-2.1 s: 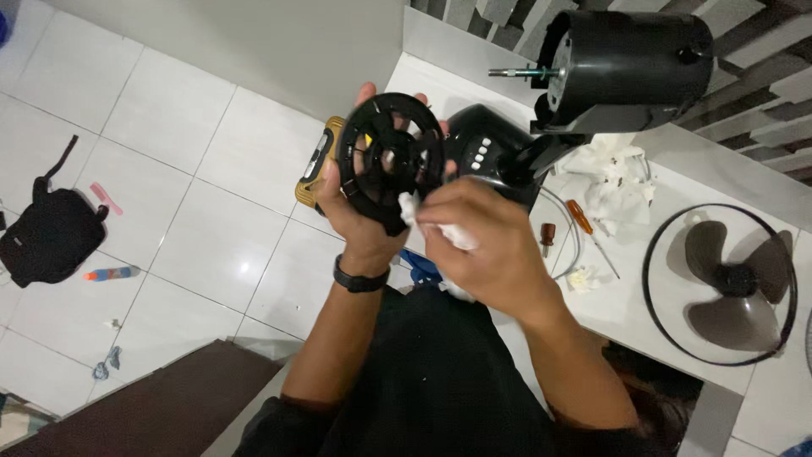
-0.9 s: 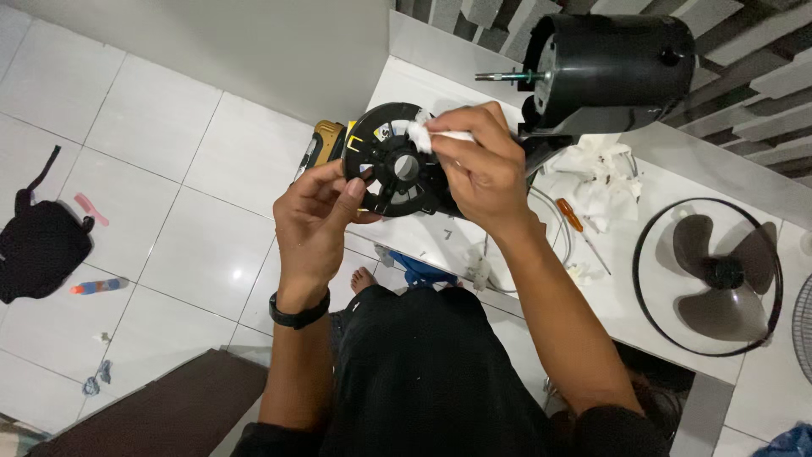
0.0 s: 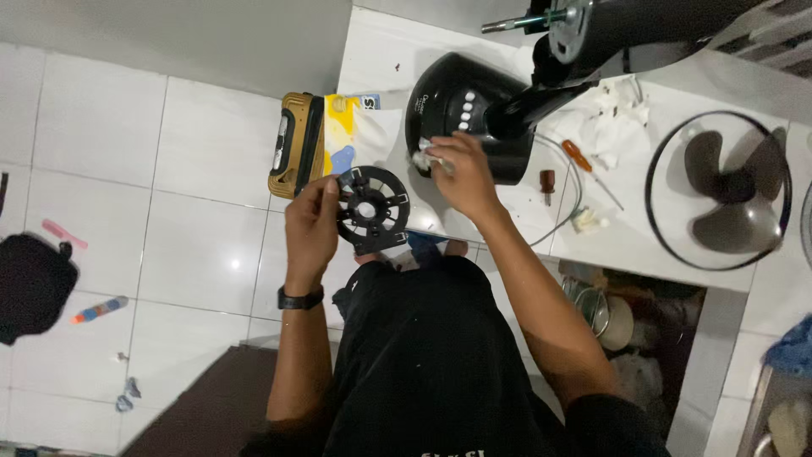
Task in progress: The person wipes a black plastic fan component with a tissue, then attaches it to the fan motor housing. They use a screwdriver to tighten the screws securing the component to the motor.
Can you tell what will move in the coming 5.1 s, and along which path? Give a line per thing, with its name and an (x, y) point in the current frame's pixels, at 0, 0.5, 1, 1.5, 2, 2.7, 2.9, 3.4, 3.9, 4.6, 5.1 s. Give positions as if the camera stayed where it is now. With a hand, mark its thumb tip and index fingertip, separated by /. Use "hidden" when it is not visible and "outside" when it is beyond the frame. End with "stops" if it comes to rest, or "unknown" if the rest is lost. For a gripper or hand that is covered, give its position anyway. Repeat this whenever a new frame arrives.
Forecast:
round black plastic motor cover: (368, 209) (389, 185) (450, 119) (483, 99) (498, 38) (498, 24) (510, 27) (524, 29) (547, 55) (546, 78) (571, 58)
crumpled white tissue: (428, 159) (435, 177) (443, 194) stops
black table fan body: (546, 95) (546, 95) (546, 95) (585, 82) (578, 68) (569, 70) (570, 68) (599, 69) (582, 95) (583, 77) (646, 61)
left hand: (332, 183)/(343, 181) (359, 160)/(365, 147) (486, 186)/(423, 62) (510, 169)/(477, 36) (467, 55)/(533, 16) (469, 53)/(532, 2) (492, 67)/outside (509, 79)/outside (537, 120)/(558, 8) (549, 151)/(560, 21) (587, 142)/outside
right hand: (436, 163)/(429, 148) (407, 186)/(409, 174) (541, 162)/(549, 139) (612, 73)/outside (611, 51)/outside (662, 61)/(768, 31) (674, 63)/(759, 40) (611, 123)/(694, 98) (530, 108)/(549, 99) (530, 101)/(556, 60) (600, 115)/(591, 121)

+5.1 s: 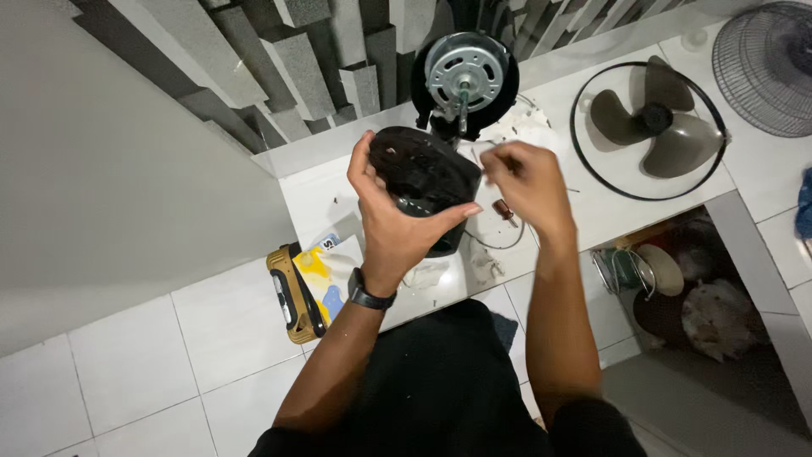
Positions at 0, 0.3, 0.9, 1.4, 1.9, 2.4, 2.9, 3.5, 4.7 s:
round black plastic motor cover: (422, 170) (455, 147) (477, 94) (490, 87) (496, 85) (495, 85) (497, 88) (497, 94) (494, 96)
left hand: (474, 208)/(369, 133) (481, 196)/(390, 127) (449, 128)/(421, 68) (448, 116)/(437, 67) (451, 107)/(441, 61) (446, 100)/(438, 63) (446, 93)/(441, 65) (447, 93)/(443, 67) (454, 108)/(441, 78)
right hand: (486, 160)/(485, 165) (499, 171)/(506, 142) (514, 114)/(535, 79) (527, 107)/(547, 77) (534, 105)/(553, 74) (533, 106)/(553, 75) (538, 102)/(554, 73) (537, 106)/(553, 78) (531, 116)/(555, 80)

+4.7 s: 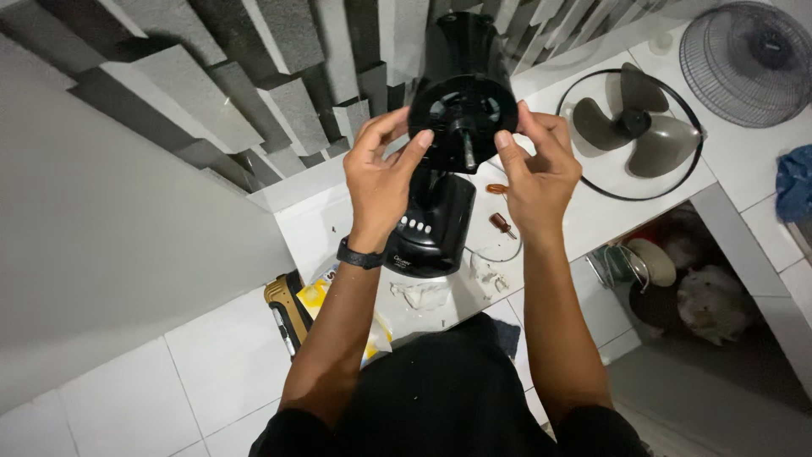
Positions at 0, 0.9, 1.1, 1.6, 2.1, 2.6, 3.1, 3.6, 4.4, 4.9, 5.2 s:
round black plastic motor cover: (463, 122) (466, 122) (468, 120) (471, 122) (467, 118) (464, 113) (472, 113) (475, 123) (479, 124) (478, 117) (484, 116)
left hand: (427, 136)/(412, 109) (431, 140)/(416, 118) (426, 133)/(414, 107) (431, 134)/(425, 103) (430, 154)/(422, 134) (437, 159)/(424, 158) (443, 159)/(429, 150) (456, 167)/(430, 154) (465, 163)/(435, 142) (465, 158)/(444, 130) (459, 152)/(439, 117)
right hand: (501, 137)/(519, 103) (512, 134)/(522, 119) (502, 151)/(518, 99) (496, 149)/(491, 117) (480, 168)/(493, 124) (479, 163)/(485, 152) (486, 159)/(498, 138) (482, 171)/(490, 110) (479, 176)/(489, 111) (489, 177)/(502, 104) (530, 156)/(552, 62)

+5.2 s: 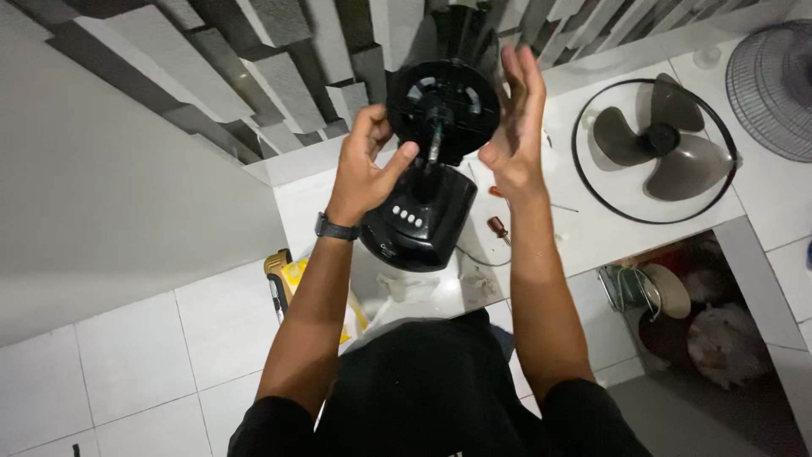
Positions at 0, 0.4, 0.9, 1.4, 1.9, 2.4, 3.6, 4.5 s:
round black plastic motor cover: (441, 109) (442, 116) (442, 117) (436, 120) (430, 120) (432, 119) (429, 114) (393, 135)
black table fan body: (426, 171) (417, 173) (419, 169) (415, 170) (408, 168) (406, 172) (411, 168) (425, 183)
left hand: (412, 143)/(396, 104) (381, 110)/(378, 69) (382, 106)/(377, 66) (388, 78)/(392, 47) (364, 89)/(380, 54) (370, 94)/(381, 54) (359, 93)/(372, 60) (360, 174)/(359, 174)
right hand: (476, 156)/(519, 62) (444, 131)/(478, 51) (450, 135)/(479, 52) (451, 98)/(460, 43) (448, 95)/(457, 43) (458, 88)/(464, 43) (462, 113)/(455, 52) (535, 136)/(534, 130)

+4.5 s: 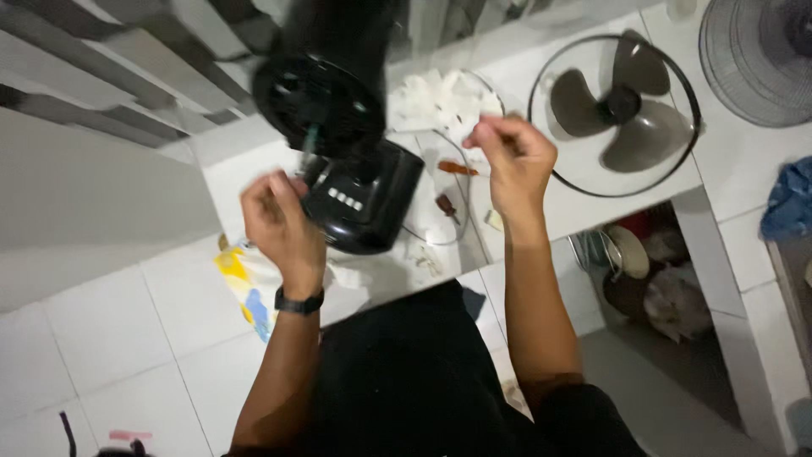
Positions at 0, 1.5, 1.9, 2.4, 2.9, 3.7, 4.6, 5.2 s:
crumpled white tissue: (345, 279) (345, 279) (344, 272) (394, 212) hidden hidden hidden hidden
stained crumpled tissue: (422, 260) (422, 260) (422, 260) (422, 260) (422, 260) (477, 188) (479, 99) hidden
stubby dark red screwdriver: (447, 207) (415, 262) (428, 240) (445, 211) (468, 192) (503, 164) (516, 118) (439, 234)
left hand: (280, 179)/(282, 175) (362, 302)/(358, 298) (342, 328)/(335, 324) (361, 313)/(358, 305) (397, 290)/(396, 278) (396, 277)/(393, 266) (385, 273)/(383, 264) (276, 297)/(279, 304)
right hand: (481, 128)/(481, 120) (403, 276)/(392, 262) (354, 274)/(354, 268) (410, 222)/(409, 219) (467, 178)/(462, 183) (485, 169)/(479, 162) (485, 119)/(486, 87) (423, 243)/(418, 238)

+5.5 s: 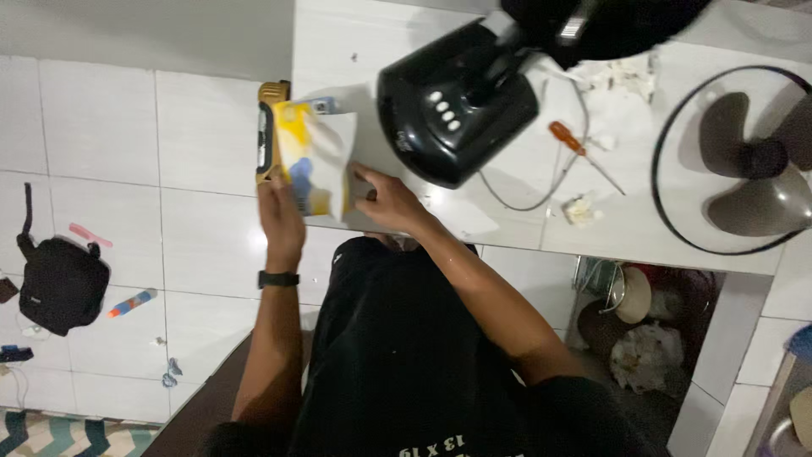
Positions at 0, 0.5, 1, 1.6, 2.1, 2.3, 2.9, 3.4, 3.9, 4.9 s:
round black plastic motor cover: (613, 4) (613, 4) hidden hidden outside outside outside stops
black table fan body: (488, 74) (488, 74) (488, 74) (488, 74) (461, 68) (466, 62) (475, 58) stops
stubby dark red screwdriver: hidden hidden hidden hidden hidden hidden hidden (468, 200) (392, 221) (420, 129)
yellow and white tissue pack: (313, 159) (321, 92) (310, 88) stops
small metal screw: hidden hidden hidden hidden hidden (450, 174) (421, 194) (416, 215) (349, 172) (398, 40)
left hand: (279, 178)/(290, 180) (265, 119)/(276, 124) (298, 161)/(298, 160) (423, 196)/(404, 163) (388, 159)/(392, 145) (373, 143)/(374, 123) (421, 200)/(419, 192) (407, 216)/(388, 213) (320, 192)/(335, 174) (365, 29)/(402, 38)
right hand: (355, 202)/(355, 166) (344, 141)/(349, 123) (453, 174)/(453, 169) (493, 174)/(521, 142) (458, 78)/(493, 31) (458, 67)/(495, 26) (475, 166)/(470, 136) (490, 206)/(493, 161) (407, 252)/(443, 196) (392, 146)/(459, 157)

